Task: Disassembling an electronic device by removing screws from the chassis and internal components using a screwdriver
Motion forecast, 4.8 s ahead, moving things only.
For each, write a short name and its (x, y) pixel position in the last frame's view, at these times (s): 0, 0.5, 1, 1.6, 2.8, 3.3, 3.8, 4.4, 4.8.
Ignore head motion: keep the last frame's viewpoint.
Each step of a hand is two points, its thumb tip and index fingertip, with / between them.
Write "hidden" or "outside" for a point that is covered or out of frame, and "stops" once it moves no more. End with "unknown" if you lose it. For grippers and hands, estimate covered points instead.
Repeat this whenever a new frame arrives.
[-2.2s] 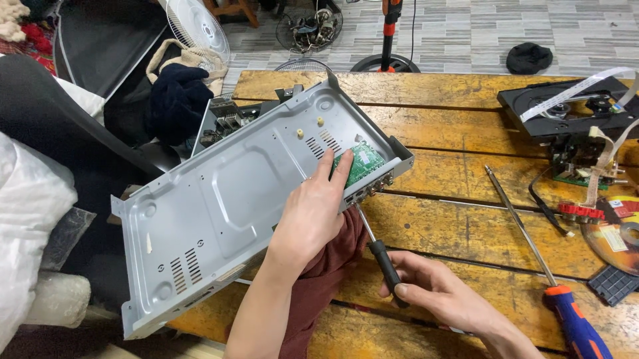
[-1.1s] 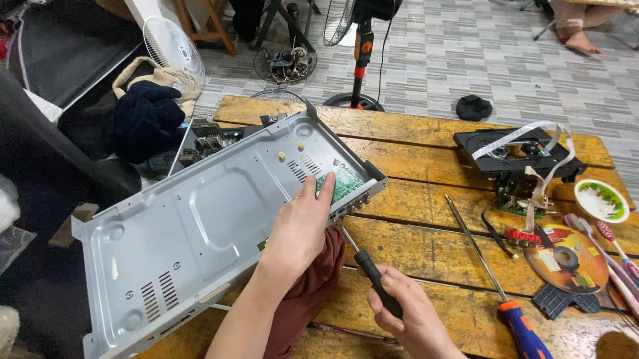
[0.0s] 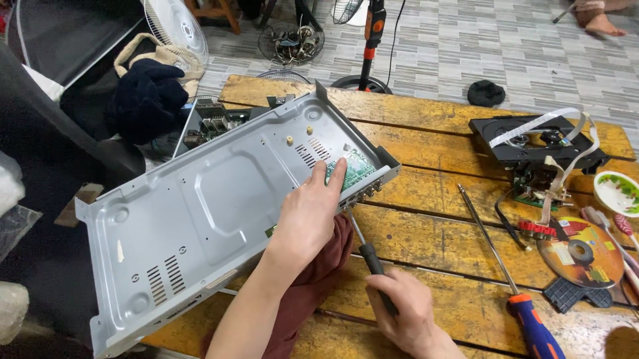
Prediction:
right hand: (370, 288)/(368, 281) (385, 283)/(396, 275) (389, 286)/(394, 281) (382, 288)/(377, 284) (388, 284)/(379, 280) (382, 284)/(382, 281) (379, 286)/(389, 283) (381, 286)/(388, 282) (371, 315)/(364, 286)

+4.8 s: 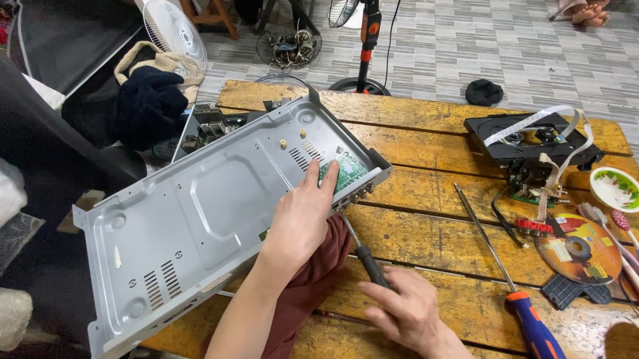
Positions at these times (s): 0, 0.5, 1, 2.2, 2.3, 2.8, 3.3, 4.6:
black-handled screwdriver: (365, 257) (369, 256) (371, 254) (406, 256) (416, 245) (404, 245) (396, 244) (395, 244)
left hand: (301, 212)/(332, 166) (302, 213)/(334, 164) (303, 211)/(334, 163) (307, 210)/(343, 156) (308, 208)/(346, 160) (321, 222)/(351, 166) (317, 223)/(351, 165) (316, 220)/(352, 165)
right hand: (369, 313)/(363, 285) (377, 285)/(373, 279) (381, 279)/(373, 277) (421, 274)/(424, 258) (435, 263)/(436, 247) (406, 270)/(413, 252) (401, 271)/(407, 255) (402, 283)/(408, 261)

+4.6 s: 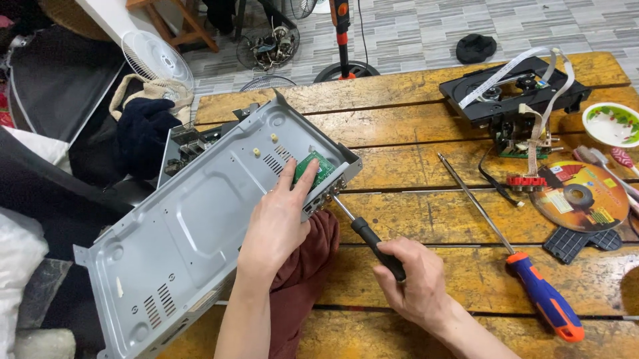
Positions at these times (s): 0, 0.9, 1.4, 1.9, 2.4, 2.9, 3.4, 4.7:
black-handled screwdriver: (365, 232) (367, 230) (367, 231) (365, 231) (365, 231) (363, 238) (363, 246) (369, 238)
maroon cloth: (303, 269) (303, 269) (342, 251) (337, 222) (349, 230) stops
left hand: (291, 222)/(314, 161) (295, 341)/(293, 312) (370, 281)/(354, 223) (360, 269)/(353, 236) (324, 229)/(299, 175) (279, 217)/(298, 180) (287, 220)/(303, 183) (283, 222)/(303, 182)
right hand: (377, 271)/(382, 247) (382, 264)/(385, 245) (384, 266)/(387, 247) (383, 267)/(384, 247) (382, 268)/(388, 247) (370, 272)/(378, 261) (376, 277)/(369, 273) (380, 283)/(375, 259)

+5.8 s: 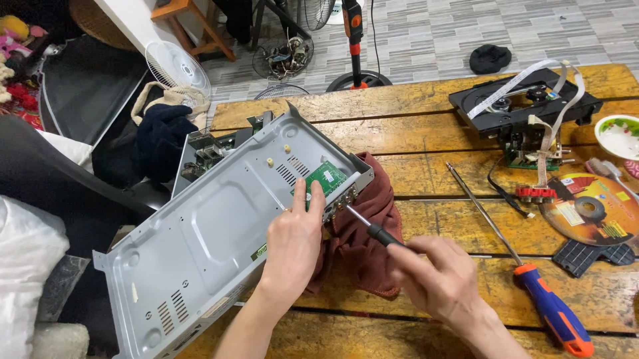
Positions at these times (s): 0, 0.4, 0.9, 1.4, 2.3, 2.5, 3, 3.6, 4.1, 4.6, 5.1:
right hand: (396, 273)/(393, 249) (390, 268)/(385, 261) (394, 271)/(389, 264) (390, 264)/(394, 246) (404, 253)/(401, 250) (408, 252)/(396, 258) (405, 261)/(410, 241) (400, 255)/(398, 250) (396, 264)/(389, 262) (392, 270)/(387, 255) (393, 279)/(392, 251)

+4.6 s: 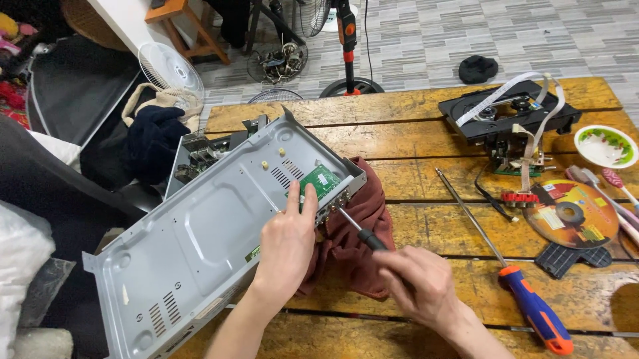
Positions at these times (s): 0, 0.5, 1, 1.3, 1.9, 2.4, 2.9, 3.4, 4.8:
black-handled screwdriver: (370, 239) (368, 241) (371, 238) (368, 242) (368, 242) (378, 245) (393, 232) (387, 236) (386, 235)
left hand: (287, 228)/(307, 187) (283, 231)/(306, 188) (284, 227)/(306, 188) (284, 230)/(307, 188) (283, 231)/(305, 188) (286, 231)/(306, 189) (295, 222)/(314, 183) stops
right hand: (381, 271)/(376, 257) (382, 281)/(381, 253) (385, 262)/(380, 256) (378, 271)/(384, 250) (376, 264)/(370, 260) (387, 268)/(383, 262) (416, 251)/(405, 232) (408, 254)/(397, 238) (405, 253)/(394, 236)

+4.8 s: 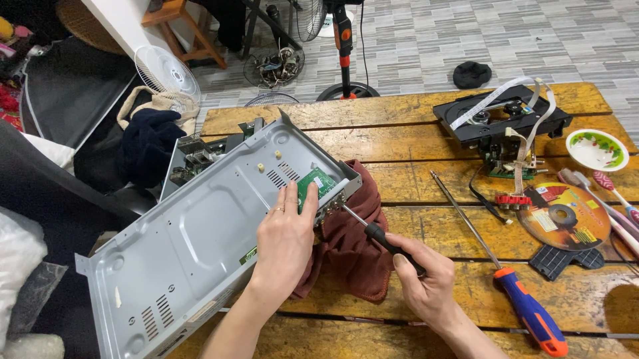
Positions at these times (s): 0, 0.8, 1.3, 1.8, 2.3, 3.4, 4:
black-handled screwdriver: (380, 236) (372, 239) stops
right hand: (400, 254)/(389, 237) (388, 269)/(397, 260) (375, 273)/(384, 267) (376, 271)/(377, 270) (377, 276)/(385, 260) (375, 270)/(386, 265) (384, 270)/(390, 258)

